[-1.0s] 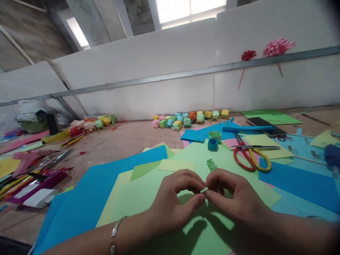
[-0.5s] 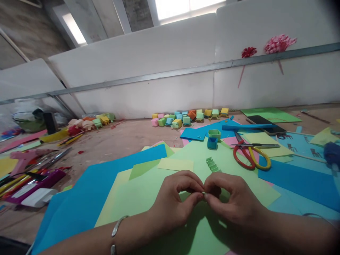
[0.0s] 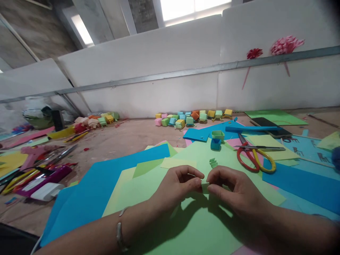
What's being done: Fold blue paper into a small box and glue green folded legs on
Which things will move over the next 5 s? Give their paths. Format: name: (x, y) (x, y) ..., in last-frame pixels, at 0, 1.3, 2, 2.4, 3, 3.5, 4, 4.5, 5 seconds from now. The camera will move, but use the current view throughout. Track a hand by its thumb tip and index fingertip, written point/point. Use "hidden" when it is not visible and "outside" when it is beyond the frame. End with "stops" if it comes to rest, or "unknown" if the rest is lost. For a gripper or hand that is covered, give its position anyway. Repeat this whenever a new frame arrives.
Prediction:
small green folded paper piece: (205, 186) (207, 182) (207, 183) (206, 185) (207, 178) (205, 179) (206, 182) (206, 183) (202, 180)
left hand: (207, 181)/(203, 179) (207, 188)/(203, 187) (212, 183)/(204, 186) (205, 185)/(204, 188) (206, 182)/(200, 179) (206, 186)/(199, 180) (209, 187)/(205, 178) (214, 191)/(206, 181) (210, 184)/(203, 177)
right hand: (209, 186)/(210, 189) (209, 184)/(206, 178) (210, 184)/(201, 179) (209, 183)/(204, 185) (215, 180)/(211, 185) (210, 180)/(202, 172) (208, 183)/(203, 190) (212, 183)/(208, 190) (207, 189)/(203, 185)

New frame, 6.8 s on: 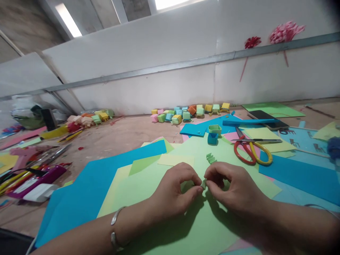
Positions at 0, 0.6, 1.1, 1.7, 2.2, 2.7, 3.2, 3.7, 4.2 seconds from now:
small green folded paper piece: (204, 184) (202, 186) (203, 188) (201, 171) (202, 177) (203, 183) (203, 185) (202, 187) (208, 186)
left hand: (203, 187)/(202, 191) (198, 184)/(202, 187) (197, 187)/(200, 191) (206, 181)/(200, 179) (198, 185)/(196, 186) (198, 187)/(202, 192) (199, 187)/(204, 193) (199, 187)/(200, 198) (201, 186)/(204, 194)
right hand: (210, 182)/(208, 185) (213, 187)/(204, 194) (206, 187)/(209, 194) (206, 175)/(207, 180) (204, 177)/(203, 180) (209, 179)/(211, 187) (209, 189)/(208, 198) (205, 190)/(208, 201) (211, 186)/(215, 188)

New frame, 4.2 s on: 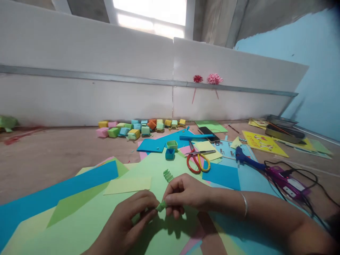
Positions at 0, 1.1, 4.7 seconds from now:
small green folded paper piece: (161, 205) (172, 224) (171, 232)
blue hot glue gun: (249, 161) (249, 161) (201, 215)
left hand: (155, 208)/(158, 215) (155, 225)/(154, 244) (160, 246)/(157, 236)
right hand: (163, 206)/(167, 206) (201, 192)/(198, 188) (172, 247)/(182, 203)

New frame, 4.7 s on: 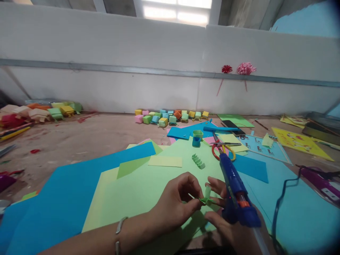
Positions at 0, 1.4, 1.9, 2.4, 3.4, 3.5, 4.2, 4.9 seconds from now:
small green folded paper piece: (206, 198) (198, 190) (201, 196) (200, 196) (201, 190) (201, 190) (202, 196) (204, 203)
blue hot glue gun: (235, 188) hidden hidden (226, 226) (228, 218) (235, 215) (229, 223) (225, 190)
left hand: (199, 205)/(197, 197) (199, 200)/(194, 194) (203, 204)/(197, 200) (203, 203)/(202, 205) (202, 200)/(201, 206) (202, 199)/(200, 205) (207, 204)/(207, 204) (205, 211)/(201, 206)

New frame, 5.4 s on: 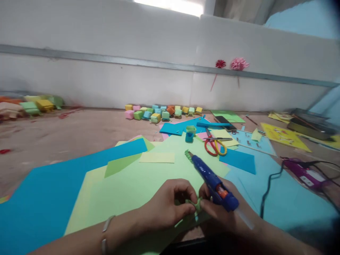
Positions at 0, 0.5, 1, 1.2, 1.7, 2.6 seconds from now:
small green folded paper piece: (198, 205) (191, 183) (192, 179) (189, 177) (189, 175) (190, 186)
blue hot glue gun: (214, 183) (259, 137) (264, 147) stops
left hand: (197, 211)/(192, 208) (196, 190)/(186, 187) (191, 187)/(186, 183) (192, 185)/(185, 180) (189, 183)/(191, 173) (183, 192)/(189, 185)
right hand: (200, 201)/(206, 198) (255, 147)/(259, 145) (224, 151)/(219, 145) (193, 177)/(190, 182) (193, 176)/(194, 181) (194, 182)/(192, 183)

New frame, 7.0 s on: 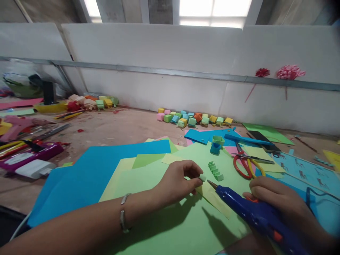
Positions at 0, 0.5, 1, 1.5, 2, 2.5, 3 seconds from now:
small green folded paper piece: (203, 178) (206, 186) (205, 184) (205, 186) (206, 186) (205, 184) (206, 188)
left hand: (201, 183)/(201, 178) (205, 194)/(205, 185) (199, 185)/(204, 185) (200, 187)/(204, 187) (201, 189)/(205, 188) stops
right hand: (247, 194)/(258, 207) (245, 195)/(254, 207) (244, 197)/(263, 214) (247, 202)/(266, 215) (248, 202)/(265, 216) (251, 204)/(269, 216) (249, 204)/(268, 214)

